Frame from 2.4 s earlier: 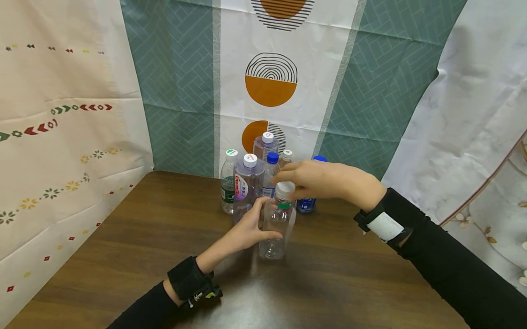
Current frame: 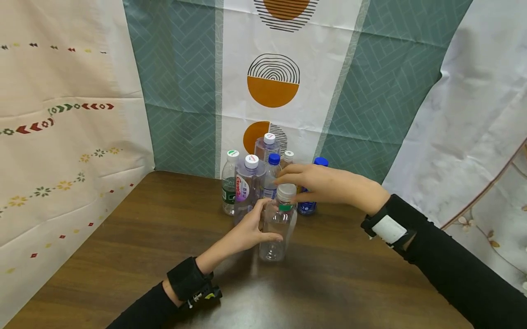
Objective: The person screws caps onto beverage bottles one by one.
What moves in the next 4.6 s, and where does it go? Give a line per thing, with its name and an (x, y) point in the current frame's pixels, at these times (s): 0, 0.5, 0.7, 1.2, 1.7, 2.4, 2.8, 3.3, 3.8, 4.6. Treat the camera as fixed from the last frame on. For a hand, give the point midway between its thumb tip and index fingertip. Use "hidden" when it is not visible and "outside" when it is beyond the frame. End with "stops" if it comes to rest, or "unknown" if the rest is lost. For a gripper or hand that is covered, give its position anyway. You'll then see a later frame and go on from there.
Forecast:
clear empty bottle with green neck label: (278, 228) (279, 228) (278, 228) (279, 228) (279, 227) (274, 230) (233, 245) (191, 202) (203, 163) (218, 166)
wide white bottle cap: (287, 191) (286, 191) (287, 191) (287, 192) (287, 191) (280, 194) (234, 202) (184, 164) (200, 128) (218, 133)
left hand: (276, 218) (275, 219) (275, 219) (276, 219) (275, 219) (269, 222) (229, 233) (184, 193) (197, 155) (213, 157)
right hand: (280, 195) (281, 194) (280, 194) (281, 194) (299, 216) (297, 245) (295, 247) (295, 248) stops

